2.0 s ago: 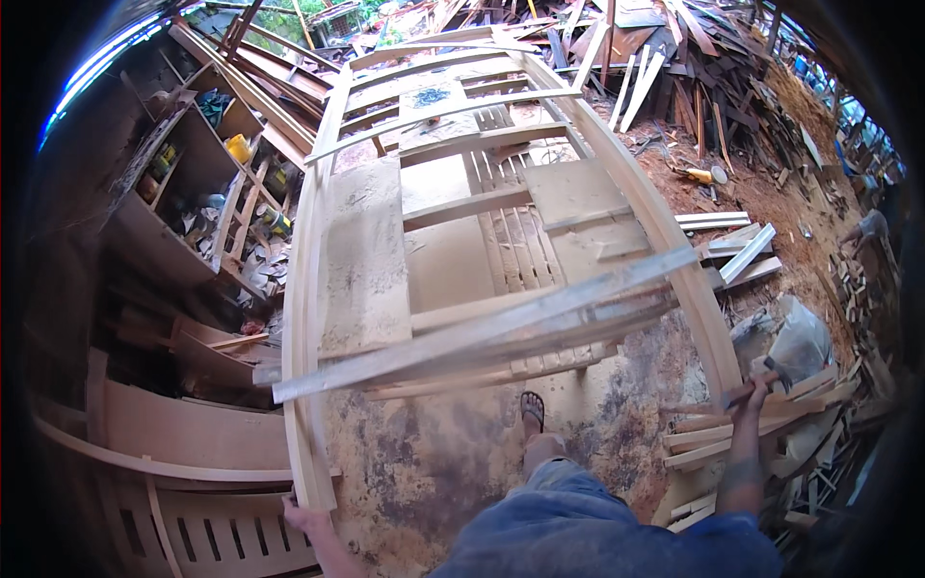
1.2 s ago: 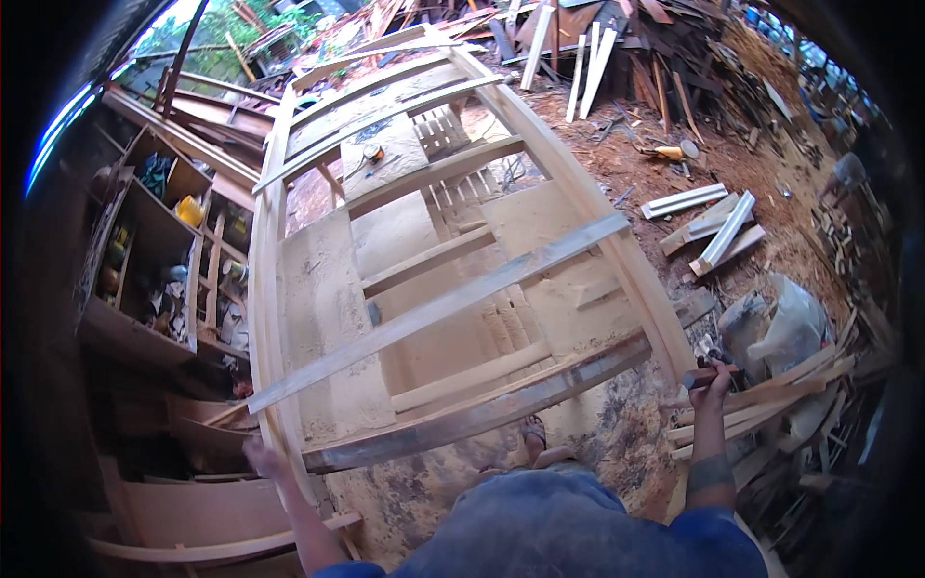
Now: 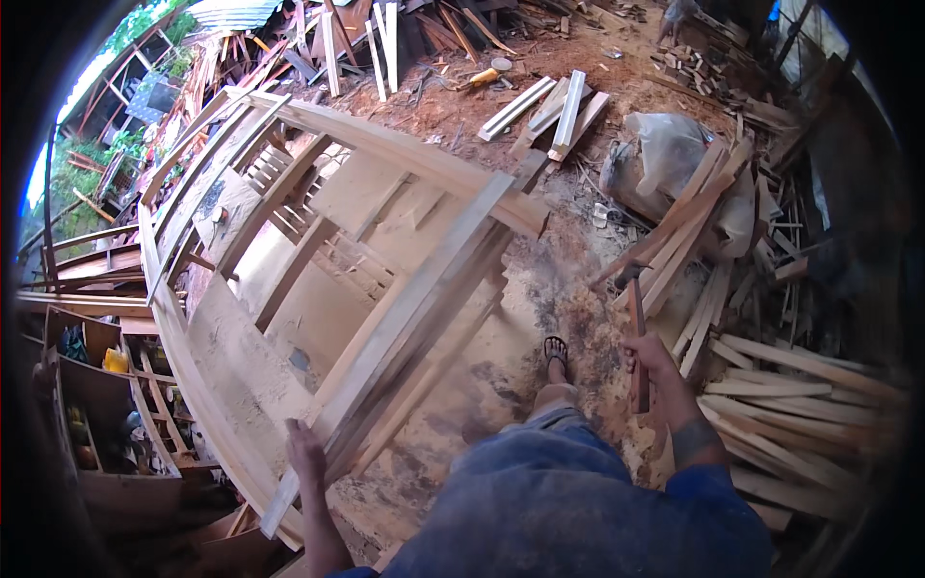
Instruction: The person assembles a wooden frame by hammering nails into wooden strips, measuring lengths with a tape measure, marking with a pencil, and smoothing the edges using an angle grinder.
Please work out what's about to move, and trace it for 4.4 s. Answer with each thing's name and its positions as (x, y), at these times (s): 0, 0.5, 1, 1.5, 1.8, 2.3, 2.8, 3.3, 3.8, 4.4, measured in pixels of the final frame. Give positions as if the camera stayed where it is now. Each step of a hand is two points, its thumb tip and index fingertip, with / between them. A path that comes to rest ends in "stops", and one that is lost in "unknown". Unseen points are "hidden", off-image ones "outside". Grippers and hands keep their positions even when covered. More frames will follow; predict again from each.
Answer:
weathered grey wooden strip: (397, 325) (372, 354) (375, 358) (378, 354) (381, 351) (387, 362) (383, 354) (386, 358) (390, 350) (391, 338)
claw hammer: (637, 329) (605, 228) (557, 227) (572, 163) (549, 175) (561, 183) (567, 160) (669, 22) (678, 27) (570, 195)
left hand: (299, 424)/(300, 424) (484, 185)/(481, 182) (485, 192)/(480, 192) (497, 193)/(495, 184) (498, 194)/(497, 185) (500, 196)/(499, 189) (468, 208)/(465, 231) (466, 212)/(468, 232) (465, 212)/(471, 234) (467, 207)/(472, 224)
right hand: (625, 343)/(626, 343) (620, 238)/(617, 228) (576, 224)/(570, 219) (600, 162)/(599, 158) (577, 167)/(582, 165) (580, 178)/(589, 175) (590, 165)/(597, 161) (641, 54)/(635, 60) (664, 37)/(645, 57) (584, 199)/(590, 194)

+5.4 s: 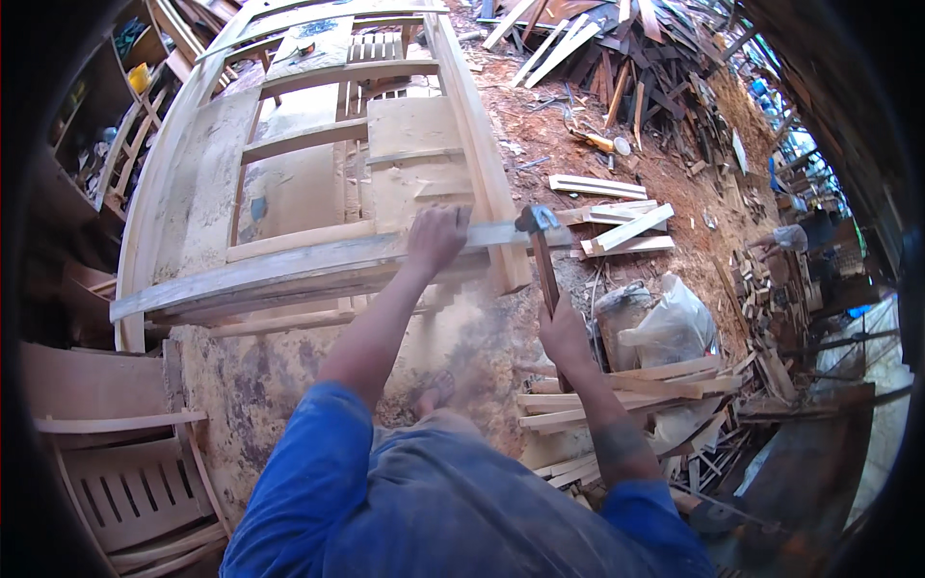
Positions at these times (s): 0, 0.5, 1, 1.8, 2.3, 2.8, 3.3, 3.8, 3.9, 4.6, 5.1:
weathered grey wooden strip: (311, 260) (270, 310) stops
claw hammer: (548, 282) (535, 266) (476, 176) (204, 187) (196, 182) stops
orange and black tape measure: (305, 46) (305, 46) (305, 46) (305, 46) (305, 46) (305, 46) (305, 46) (299, 61) (305, 62) (192, 14) (206, 10)
blue and white pen: hidden hidden hidden hidden (312, 57) (312, 57) (312, 57) (256, 32) (247, 29) (197, 14) (216, 10)
left hand: (465, 213)/(461, 221) (280, 497)/(276, 500) (247, 509)/(254, 507) (139, 404)/(141, 405) (109, 280)/(111, 285) (129, 191)/(130, 197) (159, 121)/(157, 128) (190, 88)/(190, 93) (190, 83)/(190, 87) (200, 16)/(203, 21) (208, 12)/(214, 12)
right hand: (550, 298)/(560, 305) (524, 272)/(539, 280) (470, 189)/(478, 188) (214, 211)/(224, 206) (230, 183)/(238, 188) (285, 87)/(294, 92) (322, 73)/(327, 79) (318, 62)/(326, 58) (323, 64)/(330, 63) (193, 16)/(199, 13) (210, 11)/(213, 17)

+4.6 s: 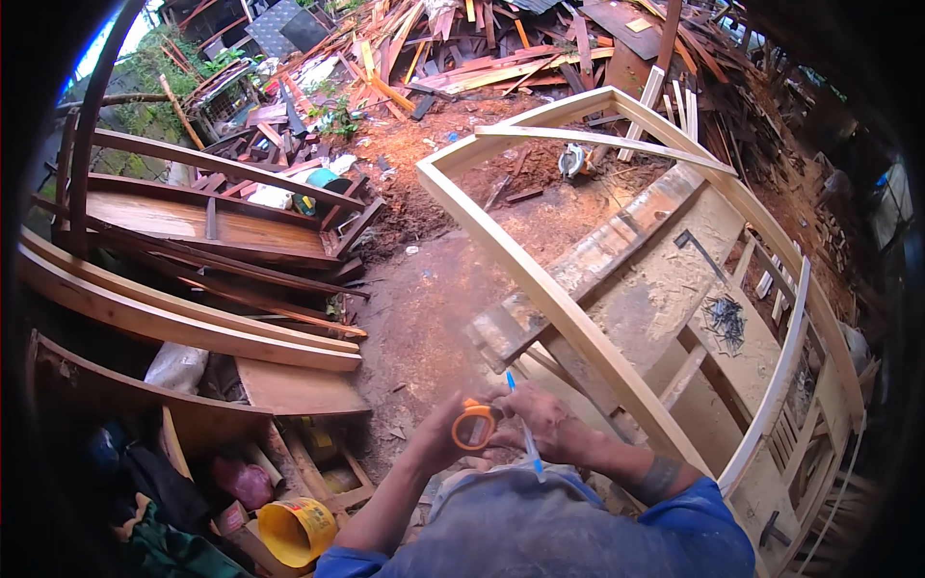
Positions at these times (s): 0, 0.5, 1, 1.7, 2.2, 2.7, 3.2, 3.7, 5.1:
orange and black tape measure: (473, 426) (385, 334) (330, 285) (303, 241) (376, 200) (396, 187) (380, 198) (386, 192) (385, 194)
blue and white pen: (525, 428) (412, 317) (579, 155) (692, 183) (627, 120) (583, 123) (587, 119) stops
left hand: (452, 393)/(487, 401) (406, 340)/(398, 319) (341, 289)/(343, 289) (311, 241)/(309, 245) (386, 199)/(383, 208) (406, 186)/(401, 196) (391, 196)/(386, 207) (398, 190)/(393, 200) (401, 192)/(394, 202)
right hand: (498, 437)/(508, 416) (401, 330)/(410, 335) (568, 159)/(574, 159) (680, 178)/(685, 198) (619, 123)/(628, 134) (574, 127)/(574, 134) (578, 125)/(580, 129) stops

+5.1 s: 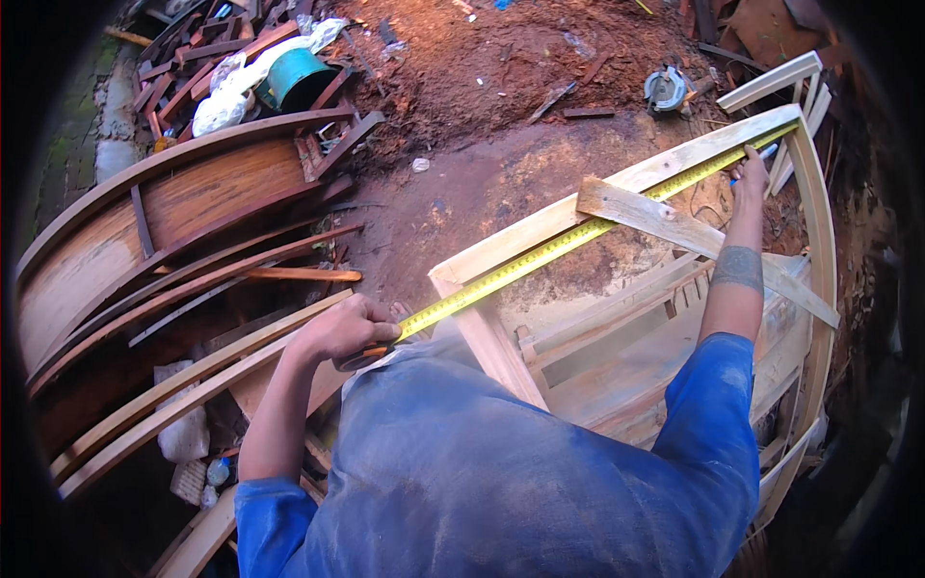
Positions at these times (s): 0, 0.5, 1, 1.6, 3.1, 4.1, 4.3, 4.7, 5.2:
orange and black tape measure: (369, 351) (364, 345) (371, 345) (374, 346) (290, 388) (430, 532) (458, 564) (484, 575) outside
blue and white pen: (757, 159) (758, 153) (757, 149) (750, 163) (822, 336) (707, 546) (706, 548) (697, 570) (739, 523)
left hand: (397, 332)/(387, 340) (391, 338)/(385, 337) (391, 333)/(386, 336) (396, 334)/(394, 330) (309, 385)/(303, 381) (449, 527)/(442, 524) (476, 556)/(468, 557) (498, 571)/(491, 567) outside
right hand: (744, 141)/(742, 147) (744, 141)/(743, 146) (741, 136)/(742, 142) (748, 136)/(746, 139) (812, 317)/(805, 326) (702, 539)/(697, 540) (701, 542)/(696, 543) (689, 563)/(686, 564) (737, 523)/(729, 518)

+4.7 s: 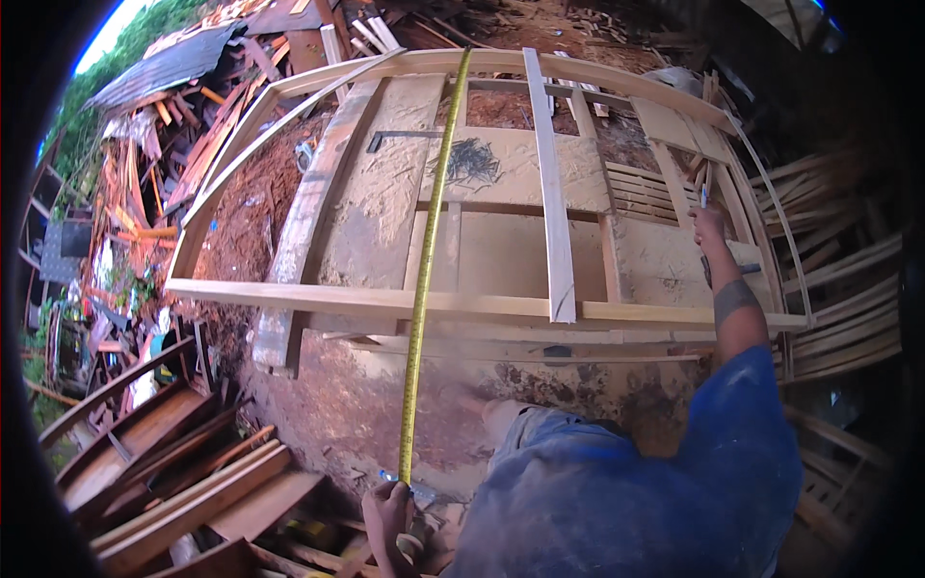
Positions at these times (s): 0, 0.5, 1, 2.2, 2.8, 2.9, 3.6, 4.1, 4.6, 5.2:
orange and black tape measure: (402, 509) (542, 468) (579, 421) (571, 382) (573, 379) (573, 380) (573, 379) (573, 378) (574, 388) (641, 455)
blue and white pen: (705, 192) (600, 126) (553, 110) (561, 200) (566, 253) (567, 260) (570, 259) (570, 258) (582, 234) (764, 308)
left hand: (402, 487)/(405, 493) (546, 448)/(540, 455) (577, 399)/(572, 411) (572, 365)/(568, 380) (573, 361)/(566, 376) (573, 363)/(569, 375) (574, 364)/(569, 371) (573, 363)/(569, 370) (575, 368)/(570, 382) (644, 429)/(637, 439)
right hand: (690, 210)/(692, 215) (594, 127)/(593, 145) (549, 120)/(553, 124) (552, 194)/(553, 215) (557, 289)/(565, 272) (556, 290)/(566, 272) (556, 291)/(567, 273) (555, 290)/(567, 271) (559, 256)/(571, 255) (756, 291)/(747, 302)

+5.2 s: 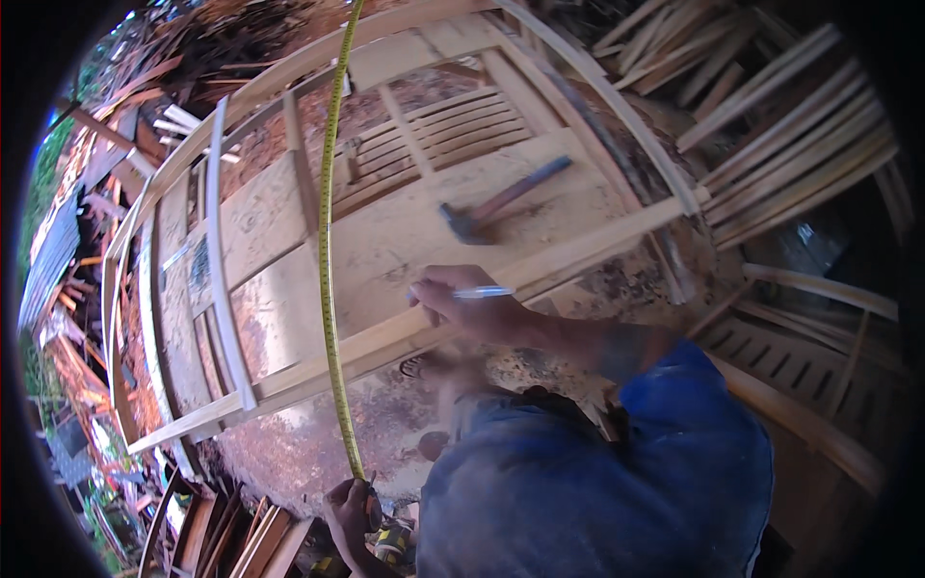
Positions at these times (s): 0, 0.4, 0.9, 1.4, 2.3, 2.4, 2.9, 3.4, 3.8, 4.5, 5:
orange and black tape measure: (366, 506) (473, 477) (615, 419) (689, 395) (721, 274) (721, 273) (725, 275) (719, 265) (719, 265) (710, 257) (711, 251)
blue and white pen: (470, 293) (680, 177) (675, 134) (656, 139) (571, 100) (580, 66) hidden hidden hidden (616, 46) (672, 152)
left hand: (359, 481)/(369, 486) (469, 448)/(470, 461) (605, 395)/(605, 408) (684, 375)/(676, 382) (716, 261)/(709, 268) (716, 260)/(710, 268) (720, 263)/(714, 271) (715, 253)/(710, 261) (712, 253)/(709, 262) (707, 245)/(701, 252) (707, 241)/(701, 248)
right hand: (415, 288)/(420, 304) (649, 152)/(636, 167) (663, 124)/(663, 144) (648, 153)/(651, 162) (565, 85)/(557, 92) (565, 59)/(559, 69) (521, 37)/(521, 44) (521, 31)/(522, 37) (522, 27)/(523, 35) (603, 60)/(598, 62) (679, 183)/(676, 166)

